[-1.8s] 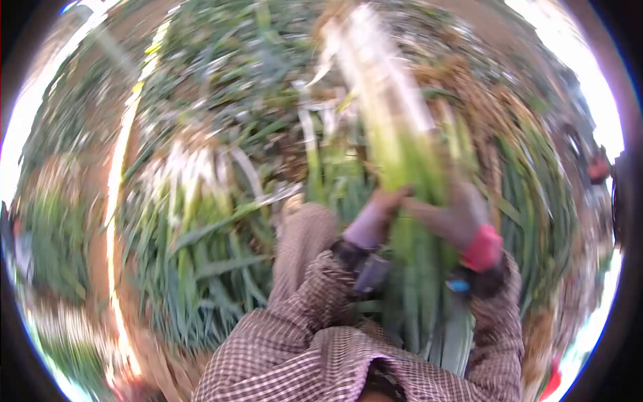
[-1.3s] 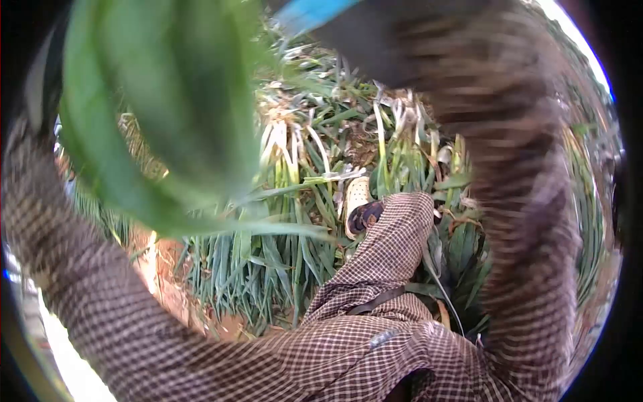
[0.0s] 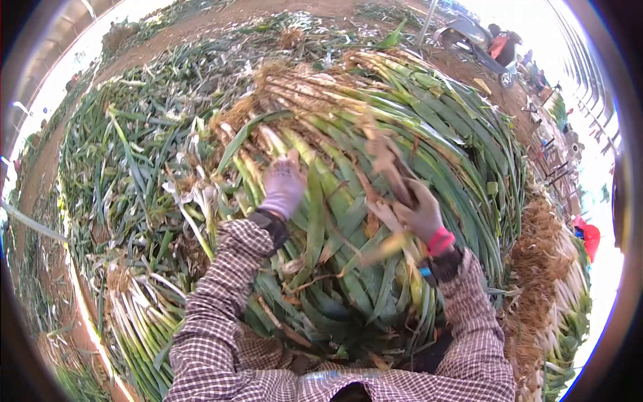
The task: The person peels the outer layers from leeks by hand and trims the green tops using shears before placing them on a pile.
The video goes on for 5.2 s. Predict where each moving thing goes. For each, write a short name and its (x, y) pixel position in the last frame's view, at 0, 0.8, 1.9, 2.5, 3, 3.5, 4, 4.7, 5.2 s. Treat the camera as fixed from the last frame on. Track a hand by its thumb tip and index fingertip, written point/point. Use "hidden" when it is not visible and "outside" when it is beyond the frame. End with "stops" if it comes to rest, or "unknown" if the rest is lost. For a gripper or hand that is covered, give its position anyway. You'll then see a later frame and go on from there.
cloth-wrapped trimming tool: (390, 166) (494, 195) (401, 50) (376, 175) (403, 175) (329, 296) (328, 290) (281, 175) (296, 245)
bunch of unpeeled leeks: (377, 116) (406, 134) (345, 218) (328, 239) (328, 239) (328, 239) (328, 239) hidden hidden
leek: hidden hidden (296, 228) (300, 227) (295, 238) (294, 242) (294, 247) (290, 238) (270, 249)
left hand: (305, 167)/(293, 160) (399, 108)/(378, 106) (314, 249)/(286, 212) (309, 232)/(308, 223) (300, 241)/(303, 233) (300, 250)/(301, 242) (301, 257)/(297, 250) (299, 255)/(304, 251) (277, 249)/(287, 253)
right hand: (398, 204)/(403, 183) (467, 234)/(469, 227) (394, 86)/(397, 69) (384, 217)/(396, 181) (393, 216)/(411, 181) (340, 329)/(356, 316) (340, 325)/(357, 316) (283, 196)/(307, 185) (316, 285)/(338, 274)

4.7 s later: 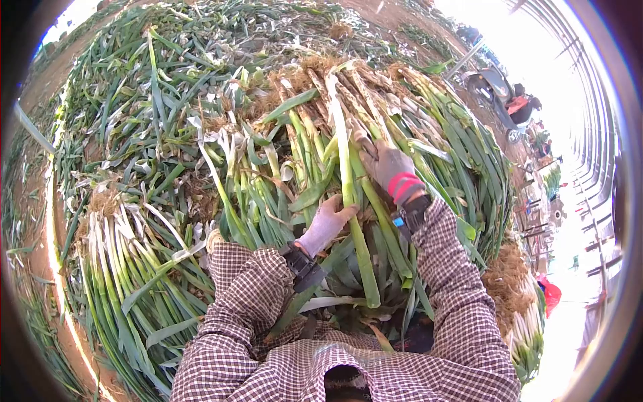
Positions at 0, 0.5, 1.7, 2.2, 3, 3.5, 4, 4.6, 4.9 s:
cloth-wrapped trimming tool: (362, 136) (374, 190) (423, 220) (422, 208) (404, 246) (351, 159) (373, 188) (386, 221) (371, 234)
leek: (348, 191) (339, 190) (371, 199) (363, 194) (326, 209) (319, 217) (247, 207) (235, 211) (235, 211)
leek: hidden (382, 178) (382, 178) (382, 194) (341, 213) (335, 220) (264, 209) (247, 208) (247, 208)
leek: hidden hidden hidden hidden hidden (366, 223) (366, 223) (354, 210) (324, 214)
left hand: (355, 206)/(353, 206) (348, 192)/(353, 199) (398, 216)/(393, 211) (401, 210)/(392, 209) (357, 229)/(366, 218) (339, 239)/(354, 229) (286, 221)/(263, 204) (368, 201)/(358, 197) (339, 212)/(339, 205)
right hand: (361, 152)/(376, 151) (385, 226)/(399, 222) (432, 243)/(442, 235) (429, 227)/(436, 222) (413, 272)/(419, 263) (360, 181)/(369, 174) (380, 211)/(394, 208) (392, 251)/(405, 245) (379, 263)/(389, 254)

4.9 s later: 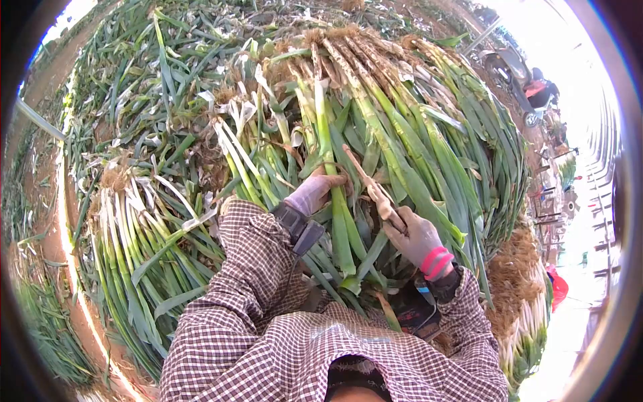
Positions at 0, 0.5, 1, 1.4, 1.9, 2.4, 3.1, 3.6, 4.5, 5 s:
cloth-wrapped trimming tool: (380, 198) (354, 147) (345, 75) (355, 146) (368, 109) (406, 163) (397, 189) (380, 179) (331, 84) (389, 162)
leek: (332, 176) (338, 171) (337, 165) (322, 172) (293, 175) (280, 175) stops
leek: hidden hidden hidden (374, 137) (374, 137) (370, 136) (348, 146) (335, 150) (324, 155) (287, 189)
left hand: (347, 174)/(348, 167) (352, 176)/(356, 167) (347, 177)/(353, 167) (327, 163)/(339, 165) (310, 178)/(305, 173) (378, 149)/(356, 141) (358, 154)/(341, 146) (347, 157)/(325, 145) (324, 151)/(324, 145) (292, 187)/(282, 184)
right hand: (387, 228)/(398, 220) (362, 172)/(377, 171) (347, 87)/(355, 87) (365, 170)/(378, 171) (373, 130)/(383, 128) (420, 186)/(427, 179) (410, 215)/(420, 210) (393, 206)/(405, 204) (337, 97)/(343, 101) (399, 189)/(408, 187)

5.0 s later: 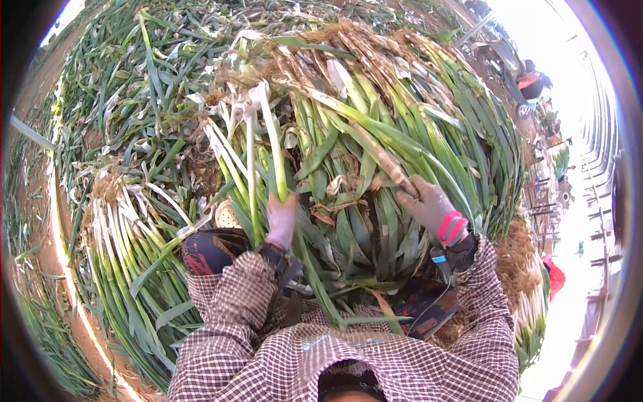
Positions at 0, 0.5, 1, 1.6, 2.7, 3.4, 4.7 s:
cloth-wrapped trimming tool: (390, 166) (426, 168) (388, 198) (300, 120) (376, 173) (358, 149) (346, 134)
leek: (387, 131) (369, 158) (346, 174) (347, 166) (261, 192) stops
pair of leeks: hidden hidden hidden (302, 116) (302, 116) (314, 126) (312, 117)
left hand: (288, 193)/(278, 189) (372, 150)/(345, 147) (342, 171)/(339, 165) (346, 167)/(335, 161) (321, 145)/(292, 127) (338, 158)/(328, 138) (313, 133)/(305, 136)
right hand: (401, 195)/(410, 192) (438, 199)/(445, 192) (406, 222)/(413, 211) (310, 130)/(326, 124) (389, 199)/(402, 196) (372, 166)/(383, 161) (361, 147)/(375, 143)

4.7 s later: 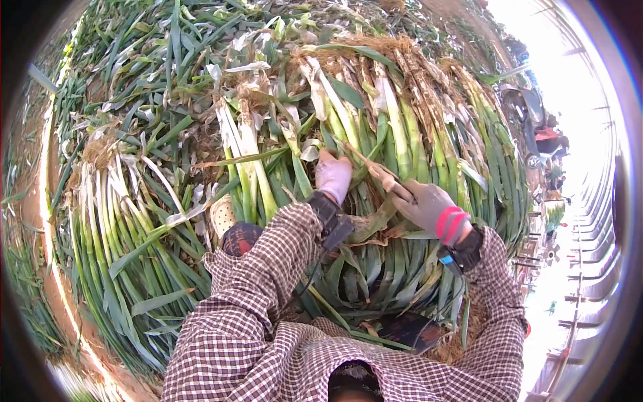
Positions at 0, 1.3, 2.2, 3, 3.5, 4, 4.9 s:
cloth-wrapped trimming tool: (384, 179) (355, 124) (390, 246) (387, 236) (477, 250) (452, 269) (427, 279)
pair of leeks: (347, 141) (360, 172) (317, 175) (242, 189) stops
leek: hidden hidden hidden (446, 178) (458, 172) (417, 200) (396, 213)
left hand: (341, 157)/(330, 155) (367, 194)/(358, 185) (330, 189)/(339, 193) (352, 196)/(331, 176) (470, 180)/(469, 170) (413, 238)/(422, 231) (402, 236)/(387, 216)
right hand: (396, 200)/(410, 196) (366, 144)/(378, 145) (398, 276)/(405, 273) (389, 265)/(399, 255) (465, 280)/(466, 277) (444, 297)/(450, 289) (430, 302)/(440, 297)

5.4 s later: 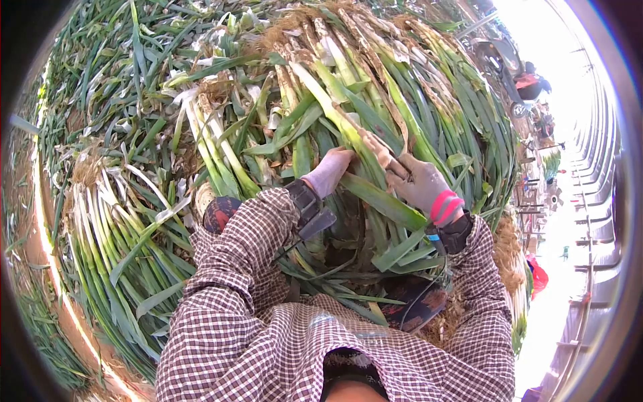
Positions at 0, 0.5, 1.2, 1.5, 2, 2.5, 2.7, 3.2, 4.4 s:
cloth-wrapped trimming tool: (382, 153) (383, 170) (326, 105) (322, 107) (314, 112) (340, 134) (413, 159) (460, 180) (375, 151)
leek: (354, 141) (342, 140) (343, 173) (343, 180) (340, 181) (273, 163) (243, 172) (249, 167) (249, 167)
leek: hidden hidden hidden hidden hidden (414, 129) (414, 129) (413, 137) (350, 154)
left hand: (357, 151)/(361, 153) (350, 144)/(340, 145) (352, 186)/(348, 174) (348, 198)/(350, 180) (346, 195)/(348, 187) (288, 169)/(281, 162) (283, 148)/(270, 123) (410, 128)/(390, 117) (359, 156)/(356, 155)
right hand: (389, 177)/(402, 174) (393, 197)/(404, 194) (336, 123)/(354, 121) (329, 124)/(348, 120) (323, 129)/(339, 127) (349, 158)/(362, 156) (418, 183)/(425, 182) (460, 206)/(467, 206) (387, 176)/(398, 170)

